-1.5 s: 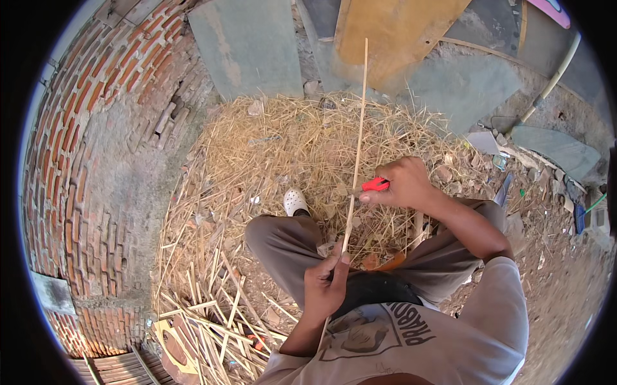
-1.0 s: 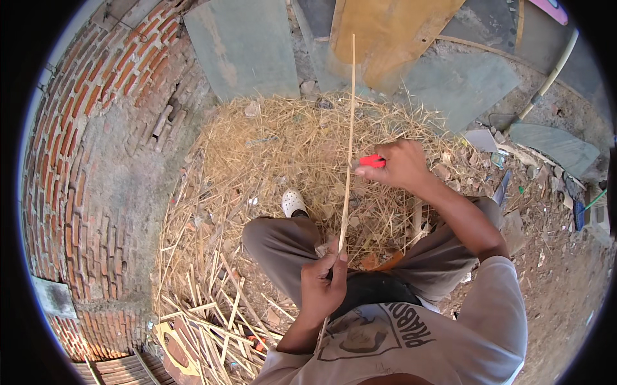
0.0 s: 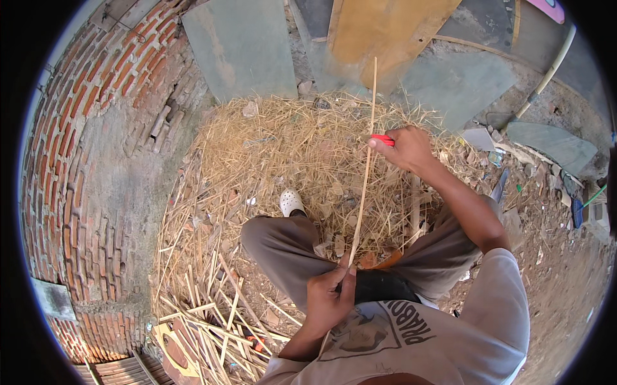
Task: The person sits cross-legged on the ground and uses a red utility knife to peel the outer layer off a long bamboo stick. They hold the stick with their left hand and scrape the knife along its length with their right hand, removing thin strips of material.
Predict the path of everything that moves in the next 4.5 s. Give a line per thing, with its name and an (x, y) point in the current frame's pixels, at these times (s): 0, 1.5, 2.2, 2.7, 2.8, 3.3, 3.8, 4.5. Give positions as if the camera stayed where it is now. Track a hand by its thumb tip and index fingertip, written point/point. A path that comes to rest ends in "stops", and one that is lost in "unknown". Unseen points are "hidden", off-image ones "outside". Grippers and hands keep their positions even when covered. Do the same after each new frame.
long bamboo stick: (362, 207) (359, 203) (353, 214) (338, 196) (341, 196) (351, 204) (355, 206) (367, 228)
red utility knife: (383, 141) (381, 139) (368, 175) (357, 205) (359, 206) (371, 172) (377, 168) hidden
left hand: (350, 272)/(349, 253) (349, 276)/(346, 254) (337, 296)/(339, 279) (335, 266)/(330, 247) (336, 267)/(330, 246) (343, 276)/(339, 254) (342, 285)/(341, 265) (342, 307)/(345, 294)
right hand: (366, 152)/(393, 154) (365, 145)/(390, 145) (412, 93)/(430, 120) (347, 227)/(373, 204) (349, 228)/(377, 204) (357, 187)/(388, 174) (363, 184)/(391, 166) (431, 80)/(440, 108)

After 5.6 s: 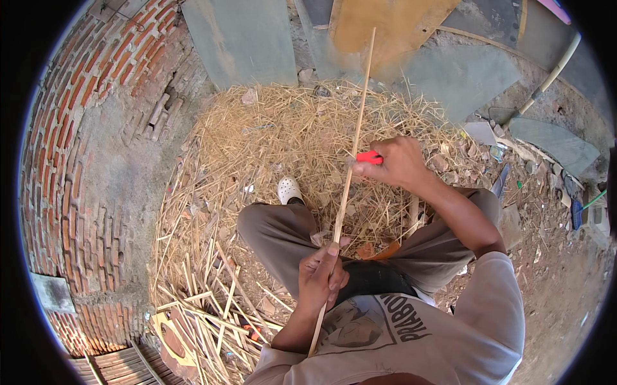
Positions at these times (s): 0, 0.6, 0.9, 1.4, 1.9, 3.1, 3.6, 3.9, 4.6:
long bamboo stick: (345, 193) (359, 199) (380, 213) (336, 194) (339, 196) (339, 195) (334, 192) (339, 197) (392, 215)
red utility knife: (369, 158) (396, 105) (386, 124) (365, 163) (358, 185) (359, 184) (365, 156) (360, 171) hidden
left hand: (332, 249)/(348, 241) (336, 269)/(352, 260) (333, 303)/(351, 297) (321, 256)/(336, 248) (325, 257)/(339, 249) (326, 258)/(337, 246) (326, 255)/(336, 243) (328, 259)/(339, 250) (345, 307)/(356, 293)
right hand: (353, 172)/(382, 161) (380, 104)/(402, 113) (446, 60)/(453, 87) (348, 186)/(375, 170) (346, 194)/(376, 180) (344, 201)/(374, 183) (351, 167)/(377, 155) (348, 176)/(377, 167) (442, 65)/(451, 94)

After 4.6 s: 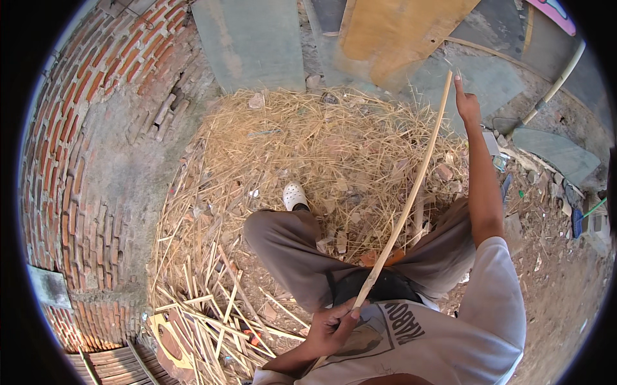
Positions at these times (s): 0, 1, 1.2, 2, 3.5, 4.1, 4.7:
long bamboo stick: (402, 221) (351, 202) (351, 201) (347, 206) (362, 202) (391, 220) (348, 203)
red utility knife: hidden (379, 157) (374, 169) (385, 173) (398, 134) (387, 154) (375, 176)
left hand: (355, 312)/(366, 298) (341, 264)/(346, 248) (338, 267)/(347, 254) (336, 276)/(338, 256) (344, 276)/(355, 260) (356, 306)/(367, 293) (339, 270)/(338, 248)
right hand: (450, 75)/(457, 104) (360, 168)/(389, 163) (359, 182)/(387, 171) (369, 186)/(393, 176) (381, 145)/(409, 145) (439, 72)/(445, 98) (358, 198)/(388, 183)

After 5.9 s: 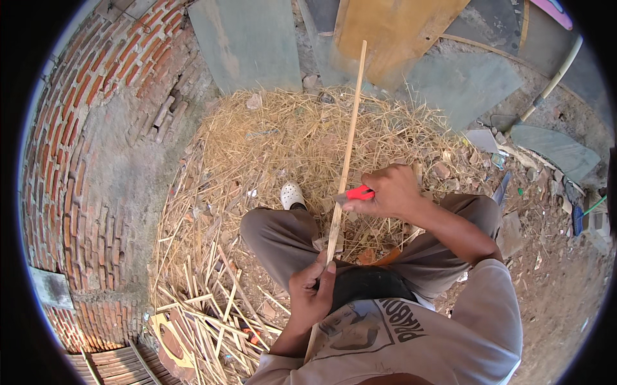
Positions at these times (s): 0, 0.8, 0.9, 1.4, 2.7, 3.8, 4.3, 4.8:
long bamboo stick: (340, 198) (350, 203) (352, 203) (382, 214) (348, 192) (348, 196) (354, 202) (353, 201)
red utility knife: (360, 193) (383, 139) (387, 130) (438, 84) (364, 194) (363, 194) (376, 159) (372, 177)
left hand: (332, 270)/(332, 252) (337, 275)/(338, 259) (338, 278)/(340, 262) (352, 303)/(359, 286) (339, 267)/(337, 245) (340, 265)/(338, 242) (341, 271)/(340, 247) (342, 276)/(340, 251)
right hand: (346, 206)/(375, 188) (365, 149)/(393, 146) (371, 136)/(397, 136) (428, 73)/(443, 94) (353, 196)/(383, 182) (352, 197)/(379, 181) (358, 179)/(387, 170) (358, 181)/(383, 168)

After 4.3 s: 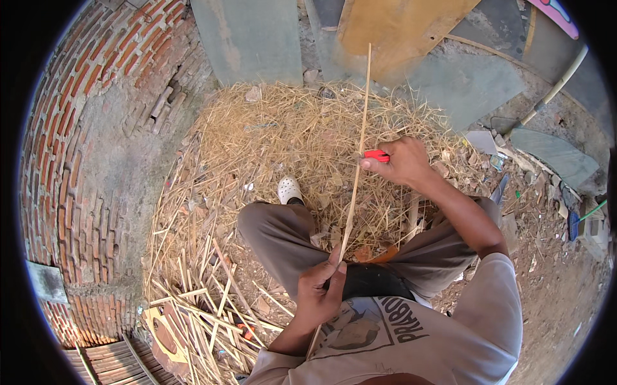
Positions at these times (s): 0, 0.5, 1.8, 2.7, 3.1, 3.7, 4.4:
long bamboo stick: (354, 199) (353, 198) (347, 192) (353, 202) (380, 212) (349, 219) (344, 201)
red utility knife: (377, 156) (372, 174) (365, 193) (378, 155) (421, 100) (401, 131) (369, 178)
left hand: (340, 270)/(339, 245) (341, 274)/(340, 249) (334, 276)/(335, 252) (340, 283)/(341, 259) (348, 303)/(353, 280) (325, 307)/(328, 286) (332, 278)/(331, 256)
right hand: (358, 176)/(387, 168) (359, 178)/(383, 166) (355, 197)/(385, 180) (362, 167)/(389, 164) (404, 91)/(423, 116) (442, 77)/(452, 106) (352, 199)/(382, 182)

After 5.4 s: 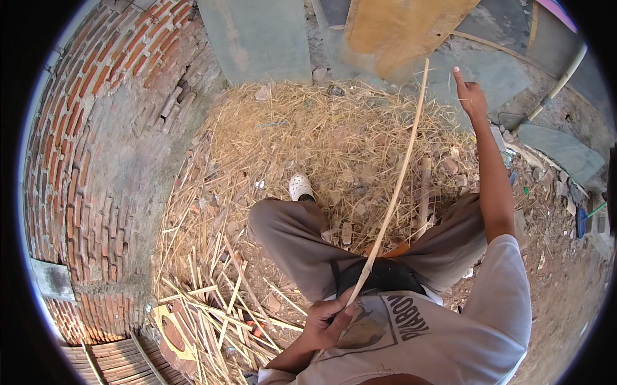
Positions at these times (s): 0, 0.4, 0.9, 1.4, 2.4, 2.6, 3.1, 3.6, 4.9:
long bamboo stick: (390, 210) (352, 192) (359, 191) (369, 191) (375, 198) (384, 205) (340, 196) (355, 190) (390, 209)
red utility knife: (378, 179) (377, 183) (382, 160) (403, 116) (414, 103) (432, 88) (405, 128) (371, 193) (446, 84)
left hand: (349, 306)/(356, 284) (336, 259)/(346, 239) (341, 255)/(353, 238) (347, 258)/(356, 239) (351, 282)/(356, 260) (347, 300)/(354, 278) (330, 283)/(330, 259) (341, 277)/(341, 253) (353, 306)/(358, 282)
right hand: (448, 69)/(457, 97) (365, 195)/(389, 177) (366, 180)/(396, 169) (382, 136)/(408, 139) (399, 103)/(419, 111) (417, 83)/(432, 98) (392, 131)/(414, 140) (359, 200)/(387, 183) (433, 68)/(445, 96)

